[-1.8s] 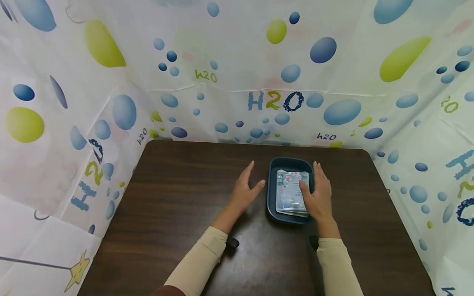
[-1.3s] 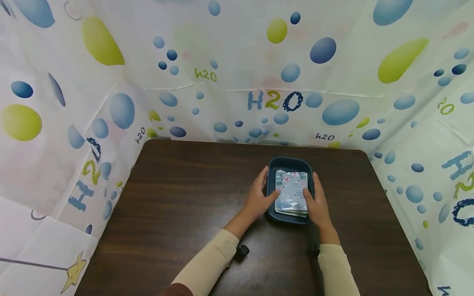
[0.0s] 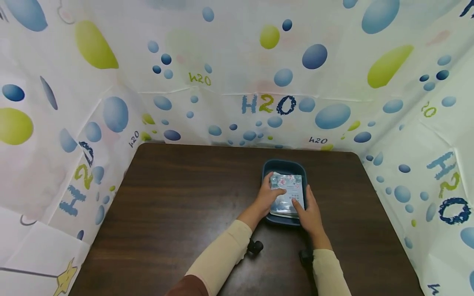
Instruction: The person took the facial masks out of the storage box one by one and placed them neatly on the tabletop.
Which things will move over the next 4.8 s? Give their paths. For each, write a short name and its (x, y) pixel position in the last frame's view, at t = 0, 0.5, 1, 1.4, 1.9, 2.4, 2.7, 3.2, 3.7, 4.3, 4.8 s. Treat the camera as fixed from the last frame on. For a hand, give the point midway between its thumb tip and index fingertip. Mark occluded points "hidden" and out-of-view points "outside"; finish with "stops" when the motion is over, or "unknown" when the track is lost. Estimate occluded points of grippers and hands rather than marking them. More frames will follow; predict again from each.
blue floral facial mask packet: (287, 193) (287, 193) (288, 192) (288, 192) (288, 190) (290, 189) (287, 185) (277, 172) (255, 162) (238, 170) (239, 172)
left hand: (274, 181) (276, 183) (276, 181) (277, 181) (280, 184) (281, 185) (277, 181) (263, 170) (240, 159) (225, 166) (229, 174)

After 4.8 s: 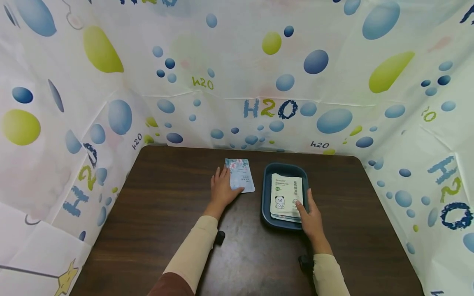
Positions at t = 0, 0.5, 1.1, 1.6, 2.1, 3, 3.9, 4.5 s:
left hand: (231, 177) (229, 180) (229, 180) (229, 170) (236, 160) (255, 158) (274, 172) (276, 178)

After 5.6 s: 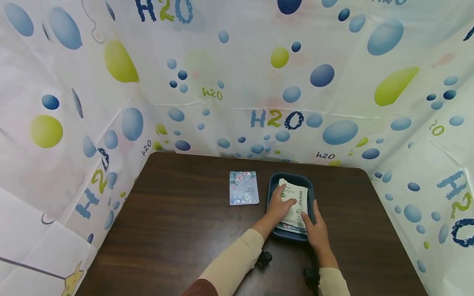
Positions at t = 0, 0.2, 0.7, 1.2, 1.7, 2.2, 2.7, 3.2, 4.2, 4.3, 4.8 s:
cream cartoon facial mask packet: (293, 204) (293, 203) (296, 202) (295, 200) (291, 194) (272, 178) (243, 172) (229, 174) (212, 182) stops
left hand: (284, 191) (283, 190) (287, 192) (286, 190) (281, 185) (258, 170) (228, 164) (214, 166) (202, 179) (202, 180) (202, 184)

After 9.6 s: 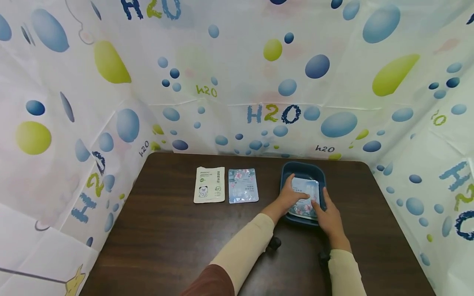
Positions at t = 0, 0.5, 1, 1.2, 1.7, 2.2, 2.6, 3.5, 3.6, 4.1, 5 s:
blue floral facial mask packet: (304, 197) (304, 197) (305, 192) (307, 192) (306, 189) (302, 186) (293, 176) (278, 161) (275, 158) (260, 148) (239, 142)
left hand: (296, 184) (297, 184) (298, 185) (300, 187) (299, 185) (294, 181) (283, 171) (265, 156) (262, 153) (245, 143) (222, 137)

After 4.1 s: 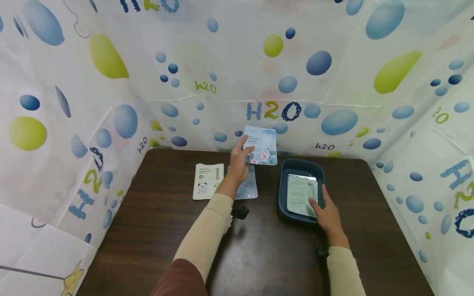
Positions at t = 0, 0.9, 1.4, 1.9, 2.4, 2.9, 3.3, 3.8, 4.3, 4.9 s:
blue floral facial mask packet: (260, 146) (238, 139) (225, 139) (213, 141) (199, 145) (186, 151) (181, 161) (179, 171) (175, 179) (177, 180)
left hand: (244, 140) (221, 134) (208, 135) (196, 137) (182, 140) (169, 146) (164, 155) (162, 165) (164, 174) (170, 180)

